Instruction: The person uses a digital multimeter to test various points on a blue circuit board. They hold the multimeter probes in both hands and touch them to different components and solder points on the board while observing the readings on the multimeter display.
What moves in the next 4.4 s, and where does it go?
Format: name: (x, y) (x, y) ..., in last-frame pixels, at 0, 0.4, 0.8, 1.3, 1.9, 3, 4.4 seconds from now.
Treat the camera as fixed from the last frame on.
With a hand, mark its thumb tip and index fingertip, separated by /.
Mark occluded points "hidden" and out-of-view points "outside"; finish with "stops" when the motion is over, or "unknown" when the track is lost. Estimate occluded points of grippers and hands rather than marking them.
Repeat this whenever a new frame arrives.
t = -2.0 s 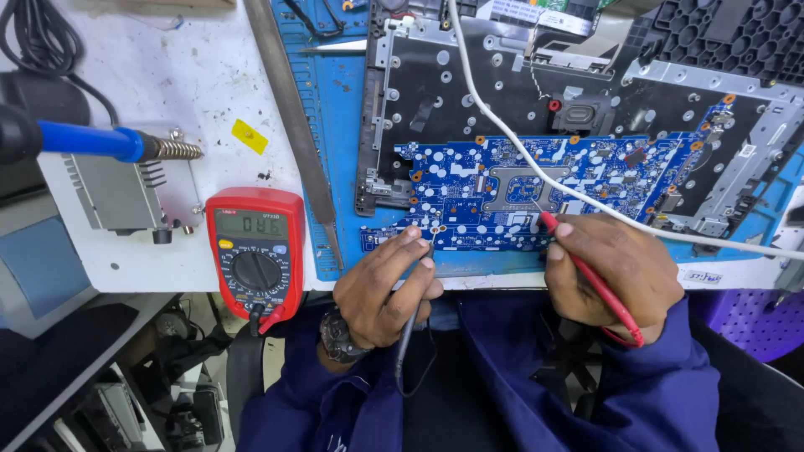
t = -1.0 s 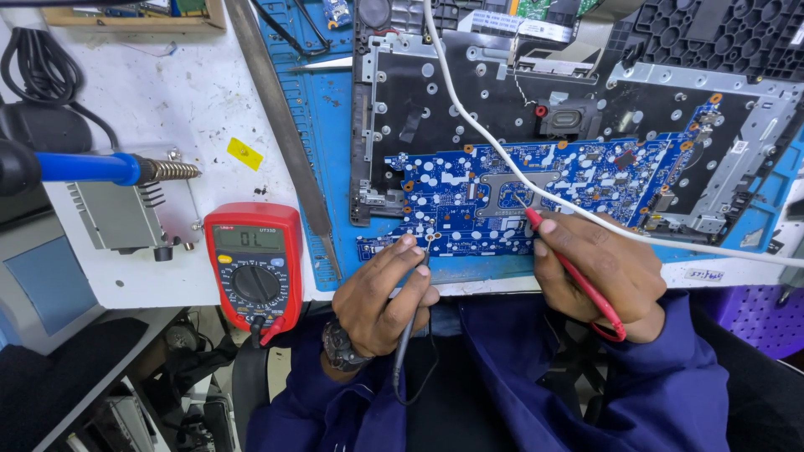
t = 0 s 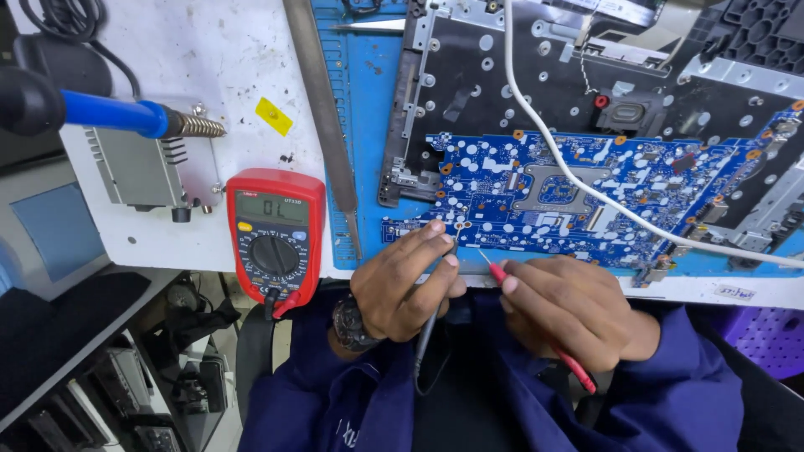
red multimeter probe: (539, 323) (591, 340) (799, 333) (760, 296) (709, 301) (722, 298) (755, 236)
black multimeter probe: (436, 305) (436, 310) (438, 312) (432, 314) (433, 313) (433, 316) (428, 320)
left hand: (468, 286)/(454, 265) (469, 290)/(464, 264) (461, 291)/(459, 271) (452, 293)/(456, 275) (451, 290)/(456, 274) (461, 300)/(461, 274) (459, 303)/(459, 277)
right hand: (512, 301)/(515, 279) (550, 321)/(552, 299) (776, 330)/(780, 306) (728, 273)/(730, 266) (676, 268)/(683, 262) (691, 269)/(701, 263) (736, 213)/(744, 193)

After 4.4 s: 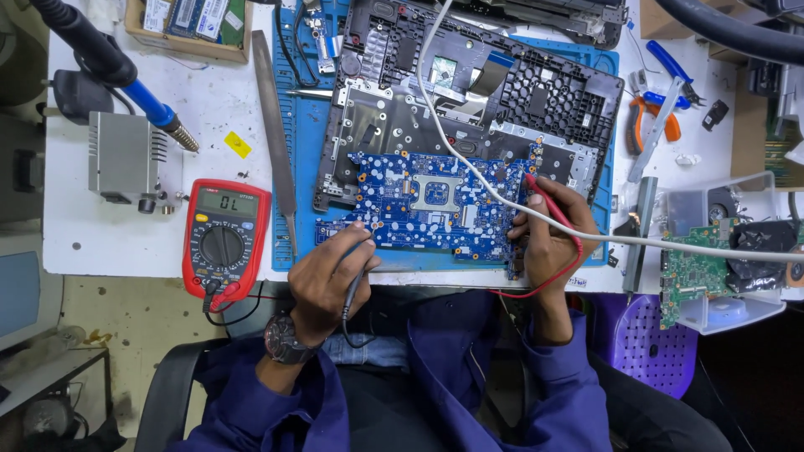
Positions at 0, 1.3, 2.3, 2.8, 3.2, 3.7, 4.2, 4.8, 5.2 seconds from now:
red multimeter probe: (551, 207) (528, 205) (531, 215) (528, 213) (531, 215) (531, 214) (530, 215) (536, 216) (532, 211)
right hand: (538, 194)/(538, 183) (503, 187)/(505, 181) (501, 194)/(503, 195) (500, 195)/(502, 195) (499, 194)/(502, 197) (502, 195)/(504, 196) (501, 194)/(504, 197) (500, 195)/(503, 196) (504, 193)/(511, 197)

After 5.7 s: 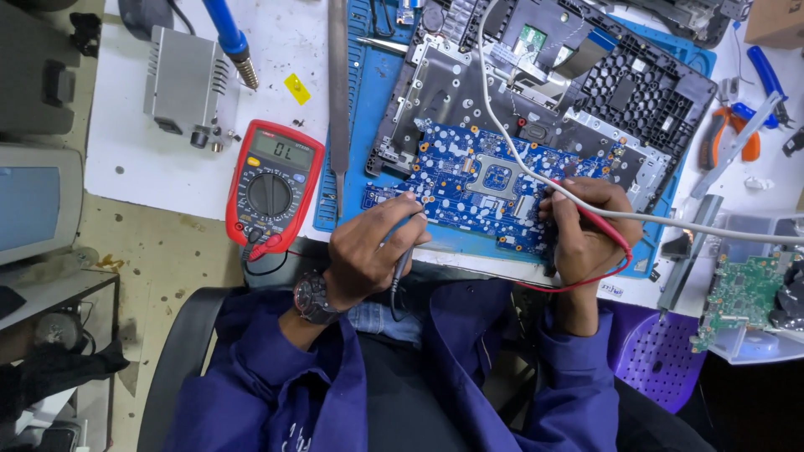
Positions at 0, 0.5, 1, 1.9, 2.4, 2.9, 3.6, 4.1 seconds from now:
red multimeter probe: (588, 215) (586, 217) (586, 214) (585, 216) (586, 216) (586, 215) (577, 199) (571, 200)
right hand: (560, 190)/(563, 189) (560, 190)/(561, 189) (560, 192)/(560, 190) (559, 192)/(561, 191) (560, 192)/(562, 191) (558, 190)/(563, 193) (542, 175)/(548, 176) (547, 175)/(552, 176)

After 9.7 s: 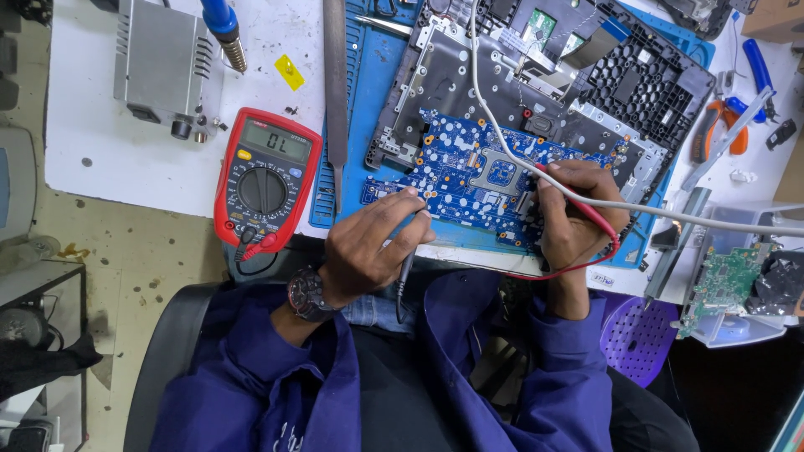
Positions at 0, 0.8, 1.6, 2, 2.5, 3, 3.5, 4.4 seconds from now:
right hand: (553, 173)/(554, 171) (555, 173)/(558, 170) (537, 171)/(541, 170) stops

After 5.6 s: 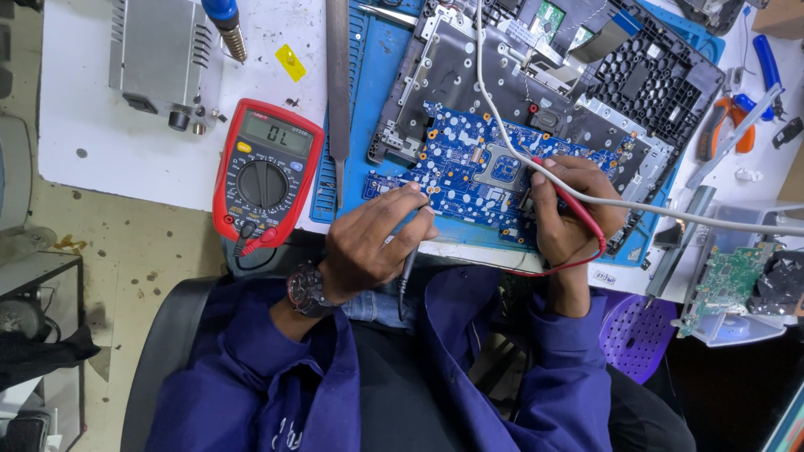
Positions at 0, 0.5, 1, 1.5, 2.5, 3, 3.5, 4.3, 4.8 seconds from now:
red multimeter probe: (568, 198) (570, 198) (569, 198) (570, 199) (571, 199) (570, 200) (572, 200) (574, 201) (592, 205)
right hand: (542, 167)/(547, 168) (546, 166)/(550, 165) (546, 166)/(550, 165) (544, 166)/(549, 165) (546, 167)/(548, 166) (545, 167)/(547, 166) (548, 168)/(552, 166) (548, 168)/(551, 164) (565, 173)/(570, 166)

